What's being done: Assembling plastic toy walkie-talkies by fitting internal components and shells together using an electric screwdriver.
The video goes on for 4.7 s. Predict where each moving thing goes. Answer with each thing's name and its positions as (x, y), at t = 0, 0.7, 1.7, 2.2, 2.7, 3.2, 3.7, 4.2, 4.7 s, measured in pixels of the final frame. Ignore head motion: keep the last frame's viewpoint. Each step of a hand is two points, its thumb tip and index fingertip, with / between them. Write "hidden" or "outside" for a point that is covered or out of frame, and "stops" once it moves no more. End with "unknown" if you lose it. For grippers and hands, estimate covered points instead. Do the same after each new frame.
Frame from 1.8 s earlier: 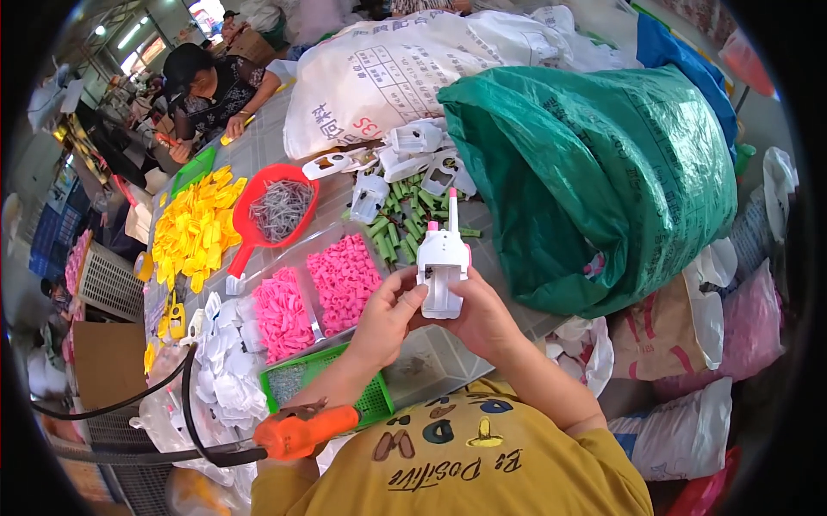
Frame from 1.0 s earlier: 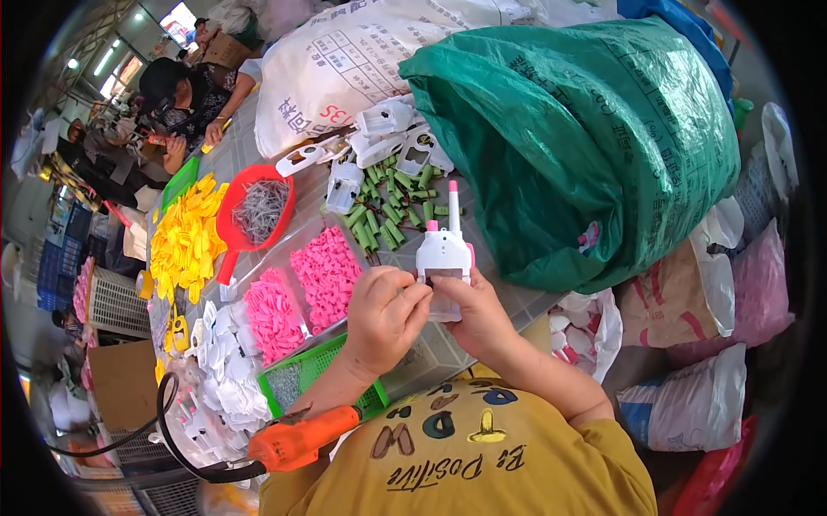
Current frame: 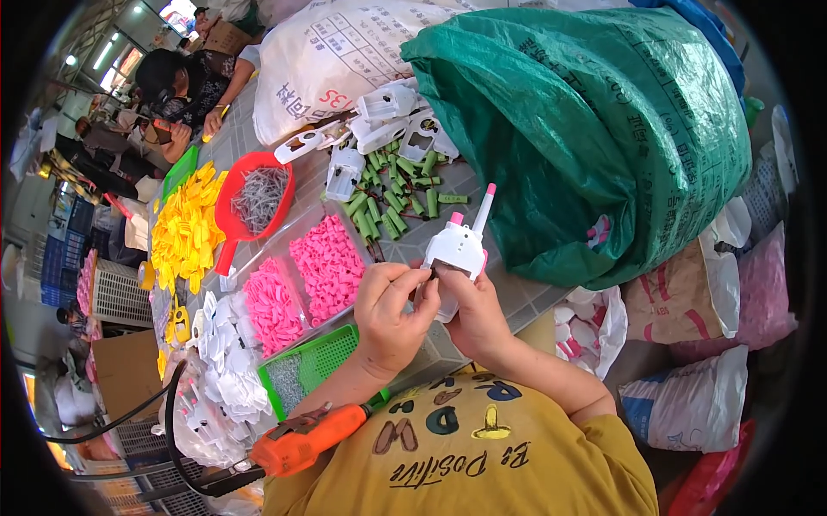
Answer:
white and pink toy walkie-talkie: (454, 258) (492, 259) (477, 266) (487, 265) (456, 252) (449, 254) (444, 246) stops
green battery with wire: hidden hidden hidden (388, 208) (379, 276) (378, 301) hidden hidden hidden
left hand: (426, 281)/(422, 271) (258, 272)/(248, 265) (356, 201)/(358, 198) (387, 219)/(386, 204) (397, 276)/(403, 265) (407, 288)/(400, 272) (405, 281)/(397, 272) (410, 276)/(401, 271) (415, 274)/(405, 270)
right hand: (442, 264)/(435, 246) (481, 261)/(478, 241) (467, 266)/(464, 251) (476, 266)/(472, 251) (446, 254)/(440, 239) (436, 254)/(434, 235) (432, 246)/(427, 230) (427, 249)/(426, 230) (432, 249)/(433, 231)

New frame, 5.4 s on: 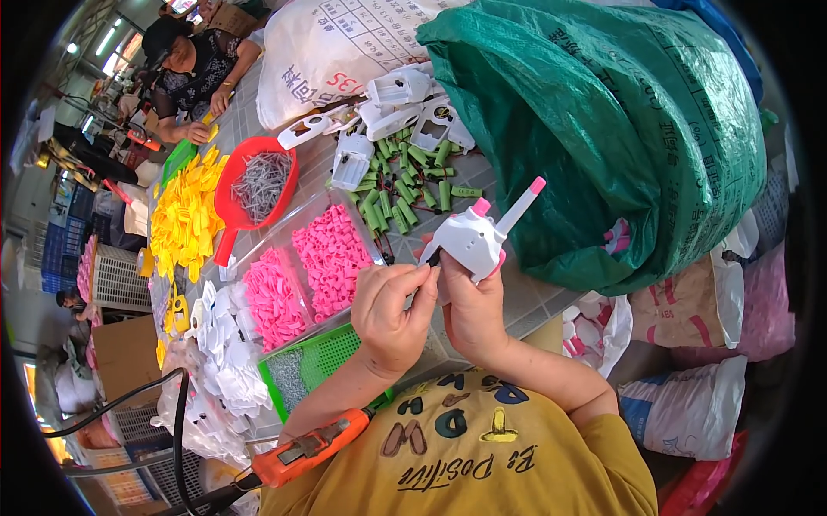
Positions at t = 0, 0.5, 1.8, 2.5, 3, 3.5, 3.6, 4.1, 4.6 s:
white and pink toy walkie-talkie: (467, 245) (456, 246) (446, 245) (452, 237) (453, 237) (452, 240) (453, 240) (466, 269) (475, 265)
green battery with wire: hidden (409, 281) (445, 261) (459, 264) (460, 255) (461, 254) (462, 253) (477, 275) (484, 271)
left hand: (431, 273)/(422, 270) (427, 274)/(418, 263) (445, 279)/(437, 248) (440, 271)/(440, 241) (450, 278)/(424, 234) (451, 279)/(423, 235) (452, 278)/(424, 237) (241, 227)/(218, 216) (207, 289)/(209, 285)
right hand: (444, 250)/(450, 231) (452, 259)/(447, 226) (462, 268)/(445, 222) (456, 260)/(452, 217) (453, 261)/(456, 209) (447, 260)/(453, 216) (448, 258)/(451, 220) (466, 283)/(456, 241) (477, 284)/(469, 237)

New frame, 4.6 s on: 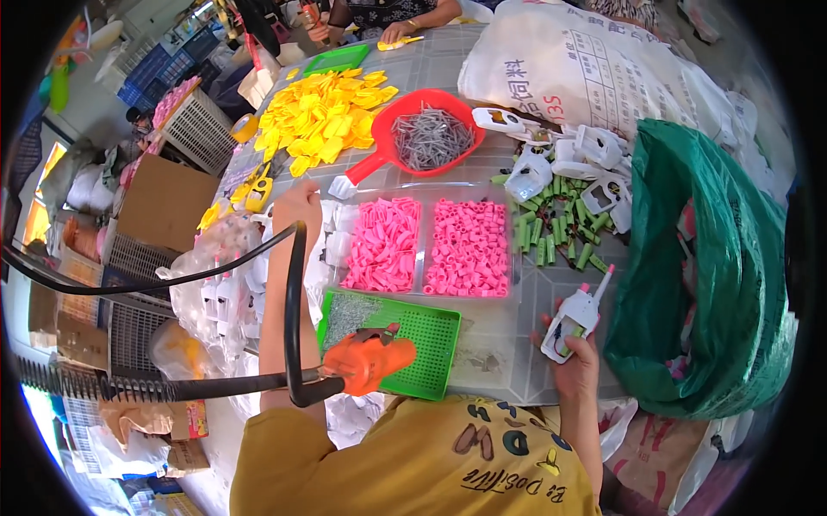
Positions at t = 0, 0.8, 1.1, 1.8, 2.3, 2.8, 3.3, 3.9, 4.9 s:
white and pink toy walkie-talkie: (571, 324) (563, 320) (565, 319) (609, 330) (605, 311) (607, 309) (592, 301) (576, 295) (497, 333)
green battery with wire: (575, 333) (568, 331) (568, 327) (607, 342) hidden hidden hidden hidden hidden
white plastic battery cover: hidden (304, 198) (503, 330) (535, 332) (590, 322) (591, 317) (577, 309) (559, 298) (480, 331)
orange electric screwdriver: (366, 360) (366, 360) (366, 360) (366, 360) (366, 360) (366, 360) (366, 360) (366, 360) (351, 315)
left hand: (318, 193)/(319, 191) (312, 208)/(287, 199) (476, 327)/(502, 301) (516, 352)/(535, 316) (568, 342)/(589, 303) (570, 341)/(591, 301) (567, 290)/(565, 296) (551, 289)/(545, 291) (379, 370)/(378, 297)
right hand: (566, 340)/(577, 298) (558, 339)/(564, 298) (562, 336)/(572, 297) (599, 344)/(627, 305) (630, 318)/(615, 287) (627, 322)/(621, 290) (598, 298)/(594, 276) (585, 300)/(593, 281) (494, 349)/(491, 325)

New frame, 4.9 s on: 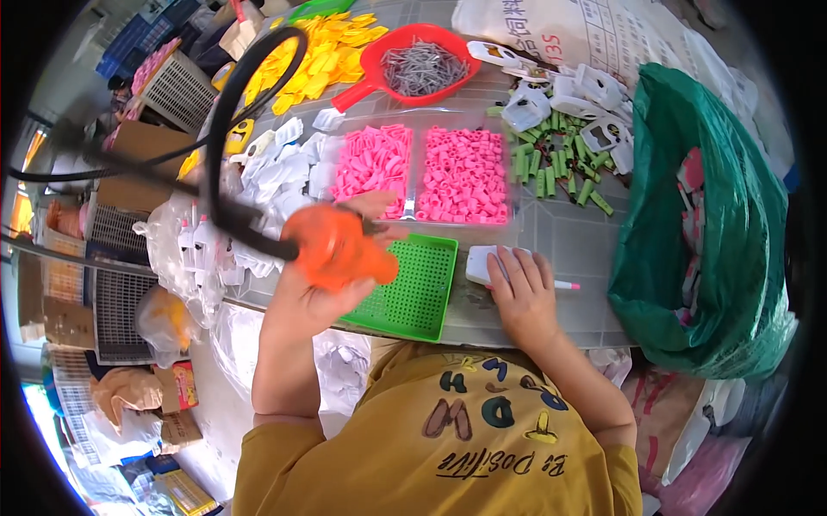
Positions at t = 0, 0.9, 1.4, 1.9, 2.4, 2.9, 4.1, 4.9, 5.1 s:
white and pink toy walkie-talkie: (499, 267) (498, 269) (496, 270) (496, 272) (502, 265) (548, 285) (576, 370) hidden hidden
white plastic battery cover: (481, 264) (483, 268) (481, 268) (483, 270) (486, 262) (536, 275) hidden hidden hidden
orange electric screwdriver: (339, 245) (328, 232) (387, 242) (441, 231) (453, 278) (537, 378) stops
left hand: (373, 290)/(372, 207) (382, 236)/(369, 218) (442, 261)/(429, 227) (478, 261)/(472, 245) (457, 299)/(474, 281) (523, 293)/(546, 258) (541, 319)/(556, 313) (565, 306)/(577, 298) (590, 293)/(611, 290)
right hand: (495, 286)/(492, 257) (495, 295)/(495, 268) (492, 295)/(492, 267) (489, 297)/(489, 268) (504, 294)/(508, 258) (534, 306)/(556, 260) (570, 382)/(578, 382) (696, 366)/(703, 365) (714, 389)/(721, 391)

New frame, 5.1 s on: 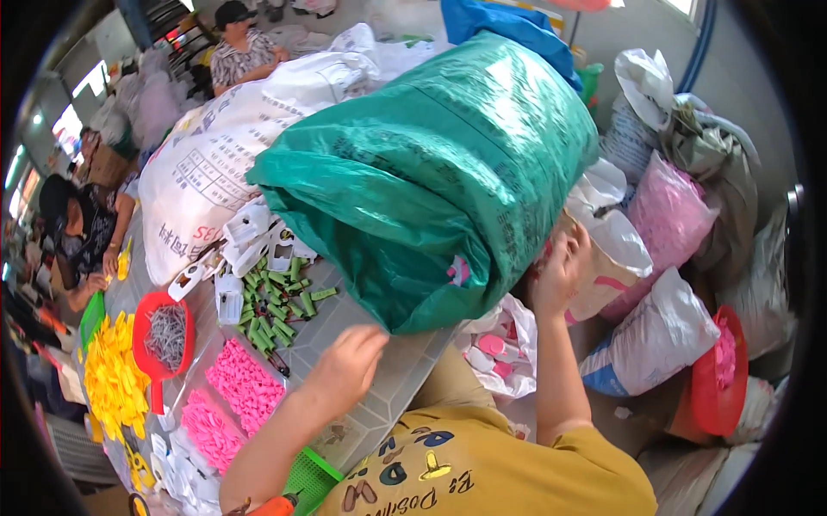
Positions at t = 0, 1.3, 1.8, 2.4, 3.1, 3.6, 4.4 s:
large green woven sack: (433, 181) (448, 155) (433, 148) (432, 154) (437, 158) (435, 169) (414, 175)
white and pink toy walkie-talkie: hidden hidden hidden hidden (385, 240) (385, 252) (317, 321)
left hand: (373, 360)/(381, 341) (467, 193)/(469, 154) (388, 172)/(379, 134) (350, 193)/(352, 166) (338, 166)/(340, 163) (406, 280)/(364, 260) (304, 352)/(308, 330)
right hand: (563, 237)/(572, 224) (490, 232)/(506, 210) (441, 226)/(447, 201) (437, 270)/(441, 242) (439, 218)/(439, 187) (439, 243)/(448, 203) (421, 258)/(423, 238)

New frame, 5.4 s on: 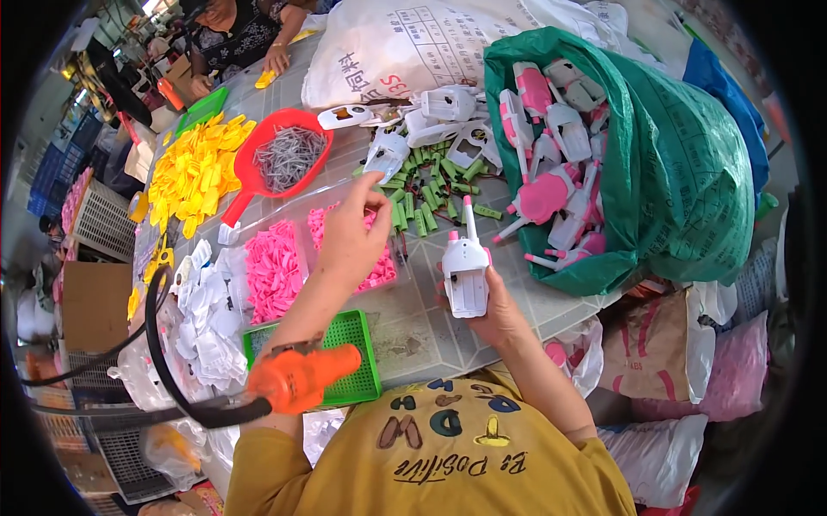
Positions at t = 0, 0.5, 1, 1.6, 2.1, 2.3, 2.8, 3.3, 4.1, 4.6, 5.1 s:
white and pink toy walkie-talkie: (465, 275) (466, 279) (470, 276) (466, 280) (451, 288) (446, 290) (443, 292) (440, 293) (455, 290) (460, 291) (471, 290)
green battery with wire: hidden hidden hidden (393, 291) (393, 295) (393, 297) (393, 301) (397, 295) hidden hidden (406, 313)
left hand: (382, 205)/(379, 182) (430, 225)/(419, 207) (415, 216)/(406, 207) (402, 296)/(414, 271) (417, 292)/(422, 283) (419, 298)/(423, 286) (417, 298)/(416, 293) (420, 292)/(416, 287) (413, 311)/(427, 301) (429, 313)/(436, 304) (433, 312)/(429, 305)
right hand: (490, 264)/(453, 257) (481, 283)/(469, 250) (472, 290)/(468, 254) (465, 283)/(463, 256) (449, 285)/(447, 265) (445, 288)/(447, 266) (443, 290)/(445, 268) (439, 292)/(440, 270) (446, 299)/(449, 266) (446, 305)/(457, 265) (449, 305)/(470, 267)

